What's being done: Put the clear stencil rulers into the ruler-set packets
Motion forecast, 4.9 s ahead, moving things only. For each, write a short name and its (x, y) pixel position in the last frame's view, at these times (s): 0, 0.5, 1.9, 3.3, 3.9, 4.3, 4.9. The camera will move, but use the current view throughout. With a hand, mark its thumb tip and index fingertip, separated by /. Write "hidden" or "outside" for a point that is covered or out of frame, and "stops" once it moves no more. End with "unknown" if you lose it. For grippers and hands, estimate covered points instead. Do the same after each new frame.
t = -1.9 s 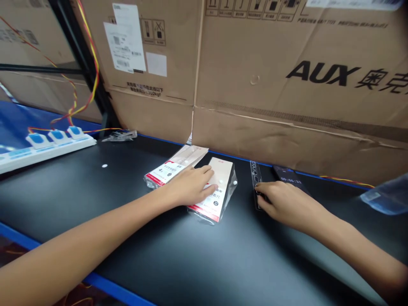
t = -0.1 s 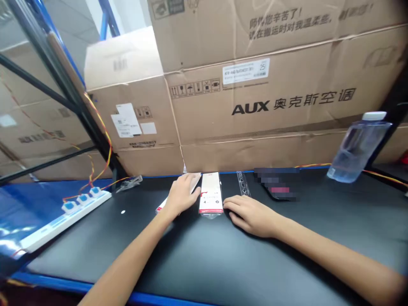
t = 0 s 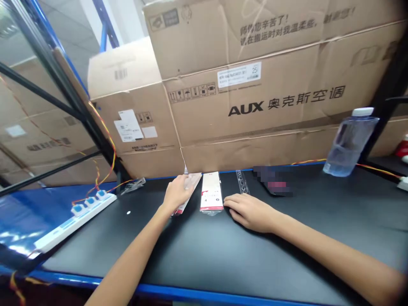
red and white ruler-set packet: (187, 192) (182, 194) (215, 210) (211, 197) (214, 196) (216, 199) (210, 192)
left hand: (193, 185)/(191, 178) (189, 188)/(185, 190) (205, 176)/(206, 178) (206, 187)/(206, 188) (208, 186)/(208, 186) (211, 188)/(211, 187) (206, 192)/(205, 183)
right hand: (231, 210)/(224, 209) (234, 214)/(227, 213) (214, 191)/(213, 179) (221, 185)/(228, 174) (223, 186)/(225, 181) (218, 193)/(226, 183) (239, 182)/(238, 175)

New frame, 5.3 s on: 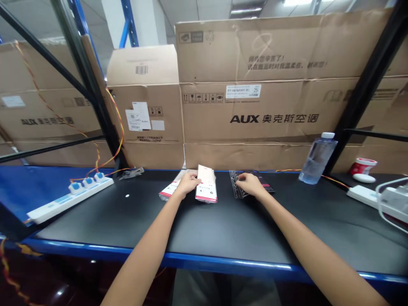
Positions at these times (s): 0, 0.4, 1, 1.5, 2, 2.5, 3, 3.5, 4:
red and white ruler-set packet: (172, 186) (172, 186) (172, 186) (172, 186) (172, 186) (172, 186) (181, 183) (182, 184) (187, 184)
left hand: (204, 183)/(203, 178) (204, 186)/(201, 180) (205, 188)/(203, 180) (205, 188)/(203, 182) (204, 188)/(202, 182) (203, 185)/(201, 181) (189, 180)/(184, 177) (190, 182)/(186, 180) (191, 183)/(190, 182)
right hand: (238, 182)/(237, 179) (234, 182)/(234, 179) (230, 187)/(231, 187) stops

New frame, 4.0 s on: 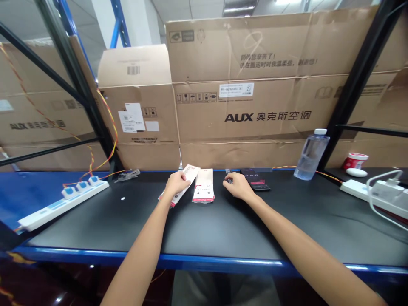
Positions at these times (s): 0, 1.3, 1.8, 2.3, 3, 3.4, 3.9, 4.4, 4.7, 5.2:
red and white ruler-set packet: (183, 184) hidden (200, 188) (204, 187) (210, 177) (210, 176) (210, 178) (208, 184) (206, 183) (213, 177)
right hand: (226, 182)/(225, 180) (210, 181)/(207, 183) (208, 184)/(210, 184) (209, 184)/(213, 183) (215, 175)/(218, 175) (215, 175)/(219, 174) (215, 176)/(219, 175) (213, 179)/(215, 177) (213, 179)/(215, 177) (219, 174)/(223, 173)

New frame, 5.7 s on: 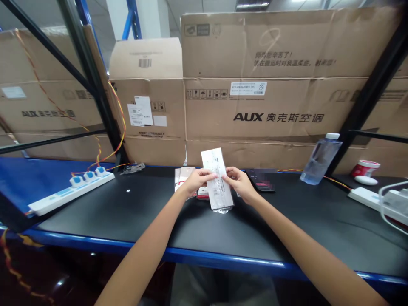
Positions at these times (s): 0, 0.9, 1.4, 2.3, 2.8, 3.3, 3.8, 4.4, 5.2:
clear stencil ruler: (217, 180) (242, 168) (237, 178) (238, 182) (238, 182) (237, 182) (237, 182) (237, 182) (234, 176)
left hand: (218, 176)/(218, 178) (211, 177)/(214, 171) (212, 177)/(214, 171) (214, 177)/(200, 156) (213, 179)/(203, 158) (214, 179)/(204, 159) (214, 180)/(205, 159) (214, 180)/(204, 159) (214, 168)/(207, 160)
right hand: (223, 175)/(224, 174) (242, 171)/(245, 169) (239, 182)/(240, 178) (237, 182)/(244, 186) (234, 185)/(244, 186) (236, 185)/(242, 186) (237, 185)/(242, 185) (236, 184)/(242, 184) (220, 177)/(215, 177)

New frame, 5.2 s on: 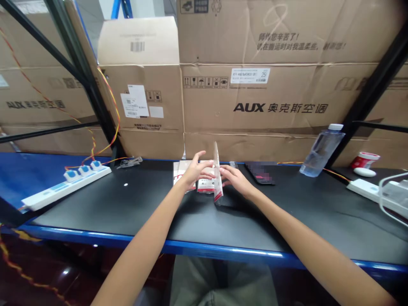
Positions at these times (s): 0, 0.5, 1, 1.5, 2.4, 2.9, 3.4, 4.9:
red and white ruler-set packet: (217, 173) (227, 173) (209, 174) (208, 176) (218, 184) stops
red and white ruler-set packet: (182, 173) (182, 173) (182, 173) (182, 173) (187, 176) (192, 164) (214, 177) (213, 169)
left hand: (213, 161)/(206, 152) (214, 177)/(212, 174) (205, 174)/(202, 165) (205, 176)/(203, 169) (191, 175)/(181, 165) (188, 157)/(186, 156) (214, 170)/(212, 164) (211, 162)/(211, 157)
right hand: (220, 170)/(214, 170) (228, 168)/(230, 160) (219, 176)/(219, 168) (217, 181)/(214, 173) (221, 179)/(218, 173) (216, 174)/(214, 172) (218, 176)/(219, 170) (228, 162)/(227, 162)

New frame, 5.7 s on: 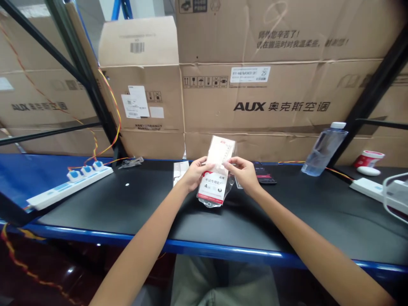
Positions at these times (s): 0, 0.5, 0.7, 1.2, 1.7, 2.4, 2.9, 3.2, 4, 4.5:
red and white ruler-set packet: (215, 171) (210, 168) (207, 168) (208, 171) (210, 172) (210, 174) (210, 173) (211, 173) (198, 163) (207, 170)
clear stencil ruler: hidden (239, 157) (245, 165) (242, 175) (238, 175) (237, 175) stops
left hand: (217, 165)/(217, 161) (212, 162)/(209, 161) (207, 161)/(205, 161) (209, 164)/(208, 163) (211, 166)/(210, 164) (212, 166)/(210, 166) (213, 167)/(211, 166) (212, 167)/(210, 166) (197, 158)/(196, 157) (205, 166)/(204, 165)
right hand: (224, 164)/(226, 166) (239, 153)/(240, 158) (244, 154)/(243, 157) (239, 172)/(240, 166) (239, 171)/(240, 166) (236, 175)/(237, 173) stops

